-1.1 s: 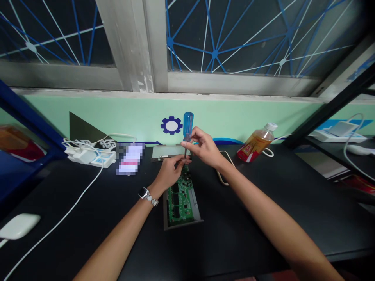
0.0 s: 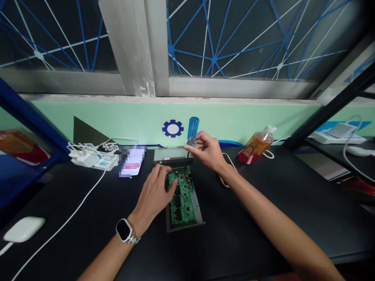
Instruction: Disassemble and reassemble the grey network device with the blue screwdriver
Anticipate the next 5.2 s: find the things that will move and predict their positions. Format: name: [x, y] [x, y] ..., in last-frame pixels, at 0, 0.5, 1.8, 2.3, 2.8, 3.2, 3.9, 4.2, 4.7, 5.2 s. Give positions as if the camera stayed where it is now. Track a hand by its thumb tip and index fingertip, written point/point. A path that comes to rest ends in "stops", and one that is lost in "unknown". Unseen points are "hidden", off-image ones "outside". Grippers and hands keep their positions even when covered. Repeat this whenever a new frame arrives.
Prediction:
blue-handled screwdriver: [191, 140] [206, 170] [200, 176] stops
grey network device base with green circuit board: [183, 201] [182, 199] [173, 193] [167, 188] [161, 189] [161, 191] [162, 191] [162, 191] [163, 192] [173, 187]
grey metal device cover: [172, 155] [172, 155] [179, 140] [190, 172] [177, 184] stops
left hand: [175, 179]/[174, 171] [168, 187]/[164, 184] [161, 181]/[157, 184] [159, 174]/[150, 161] [158, 172]/[150, 160] [152, 171]/[152, 161] [163, 174]/[152, 157] [166, 176]/[153, 156] [165, 176]/[153, 156] [160, 173]/[154, 156]
right hand: [185, 148]/[196, 145] [199, 161]/[206, 164] [190, 150]/[191, 144] [201, 168]/[195, 169] [193, 179]/[189, 183] [191, 182]/[187, 185] [190, 183]/[187, 185] [190, 182]/[188, 184] [190, 183]/[188, 186] [188, 199]/[186, 171]

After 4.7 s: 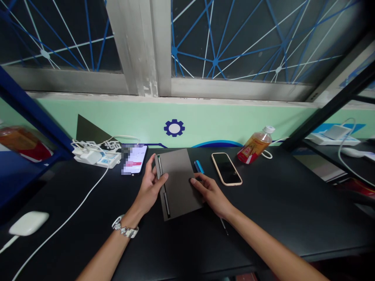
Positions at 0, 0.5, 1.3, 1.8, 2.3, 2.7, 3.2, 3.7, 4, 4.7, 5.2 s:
blue-handled screwdriver: [201, 172] [201, 172] [201, 172] [201, 172] [211, 185] [209, 176] [225, 164] [226, 165] [226, 167] [231, 166] [233, 148]
grey network device base with green circuit board: [166, 187] [176, 183] [176, 170] [175, 169] [178, 166] stops
left hand: [168, 172]/[155, 154] [163, 170]/[156, 154] [148, 172]/[150, 173] [158, 169]/[160, 168] [171, 176]/[172, 176] [172, 173]/[172, 173] [174, 173]/[175, 172] [175, 173]/[176, 172] [173, 173]/[174, 172] [176, 174]/[176, 174] [173, 170]/[178, 172]
right hand: [191, 179]/[190, 182] [191, 194]/[188, 168] [201, 183]/[188, 170] [195, 180]/[182, 169] [206, 181]/[211, 181] [204, 177]/[211, 182] [210, 167]/[207, 168] [212, 168]/[209, 168] [209, 169]/[203, 166] [212, 170]/[205, 168] [214, 157]/[210, 159]

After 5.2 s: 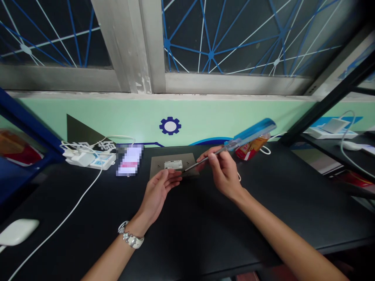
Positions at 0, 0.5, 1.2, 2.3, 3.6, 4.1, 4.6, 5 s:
blue-handled screwdriver: [230, 146] [205, 138] [193, 139] stops
left hand: [169, 171]/[174, 172] [169, 172]/[171, 180] [180, 174]/[181, 173] [190, 168]/[195, 165] [192, 169]/[188, 167] [190, 168]/[194, 167] [190, 169]/[191, 168] [192, 170]/[191, 166]
right hand: [211, 156]/[206, 158] [195, 153]/[195, 158] [189, 155]/[191, 160] [188, 157]/[187, 157] [185, 159]/[194, 158] [189, 159]/[187, 159] [185, 160]/[190, 157] [187, 160]/[188, 161]

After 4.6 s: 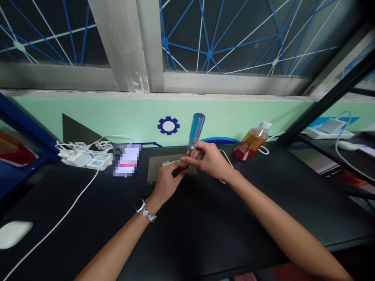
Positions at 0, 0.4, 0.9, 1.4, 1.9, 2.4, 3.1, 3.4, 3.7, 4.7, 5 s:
blue-handled screwdriver: [193, 141] [191, 140] [188, 139] [191, 140] [194, 140] [198, 136] [204, 136] [196, 153] [196, 153] [189, 123] [186, 127]
grey network device base with green circuit board: [169, 167] [169, 167] [169, 167] [169, 167] [169, 167] [169, 167] [174, 165] [174, 165] [171, 177] [168, 181] [168, 181]
left hand: [188, 169]/[190, 168] [190, 170]/[189, 166] [188, 169]/[192, 167] [188, 169]/[190, 168] [181, 178]/[187, 175] [181, 180]/[187, 178] [183, 180]/[188, 162] [184, 177]/[181, 156] [172, 169]/[165, 160] [171, 164]/[182, 159] [171, 164]/[182, 158]
right hand: [183, 161]/[188, 157] [185, 160]/[187, 161] [187, 160]/[182, 158] [185, 162]/[187, 159] [183, 158]/[194, 161] [187, 151]/[198, 157] [198, 140]/[205, 150] [192, 148]/[198, 159] [192, 149]/[198, 159] [183, 136]/[187, 143] [180, 138]/[183, 144]

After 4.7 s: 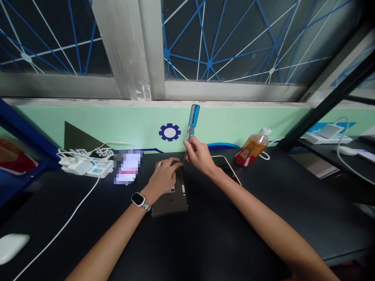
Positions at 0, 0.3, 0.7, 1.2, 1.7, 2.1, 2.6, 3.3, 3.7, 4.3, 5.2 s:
blue-handled screwdriver: [191, 131] [188, 135] [186, 136] [188, 136] [179, 138] [180, 138] [185, 137] [180, 138] [184, 136] [184, 139] [202, 131]
left hand: [173, 171]/[183, 165] [173, 171]/[183, 165] [173, 171]/[184, 165] [179, 168]/[185, 161] [184, 163]/[184, 165] [184, 163]/[180, 165] [182, 163]/[184, 169] [183, 162]/[183, 164] [184, 165]/[186, 164] [185, 164]/[185, 166] [174, 165]/[176, 163]
right hand: [185, 143]/[189, 150] [182, 146]/[185, 152] [180, 150]/[183, 154] [182, 150]/[180, 151] [179, 155]/[181, 154] [178, 157]/[178, 157] [179, 154]/[175, 153] [178, 158]/[176, 156] [180, 153]/[182, 151] [177, 155]/[179, 154] [190, 144]/[190, 148]

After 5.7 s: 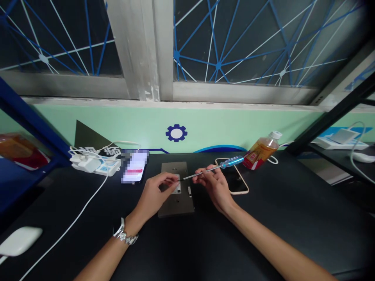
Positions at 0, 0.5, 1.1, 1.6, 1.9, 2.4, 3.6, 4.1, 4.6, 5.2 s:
blue-handled screwdriver: [218, 167] [218, 171] [221, 168] [220, 165] [210, 180] [207, 171] stops
grey network device base with green circuit board: [176, 190] [176, 190] [176, 190] [176, 190] [181, 188] [181, 187] [184, 190] [178, 189] [181, 197] [182, 198]
grey metal device cover: hidden hidden hidden hidden hidden hidden [185, 189] [209, 165] [177, 155] [177, 157]
left hand: [178, 183]/[179, 181] [179, 183]/[179, 180] [153, 172]/[156, 174] [158, 177]/[162, 166] [173, 184]/[172, 167] [166, 179]/[166, 183] [172, 177]/[175, 176] [169, 176]/[169, 177] [170, 183]/[167, 182] [172, 174]/[169, 172]
right hand: [205, 170]/[210, 170] [206, 172]/[210, 173] [209, 169]/[213, 170] [212, 164]/[211, 170] [207, 176]/[212, 184] [197, 182]/[202, 176] [199, 179]/[199, 183] [217, 163]/[220, 168] [188, 164]/[187, 161] [196, 163]/[195, 159]

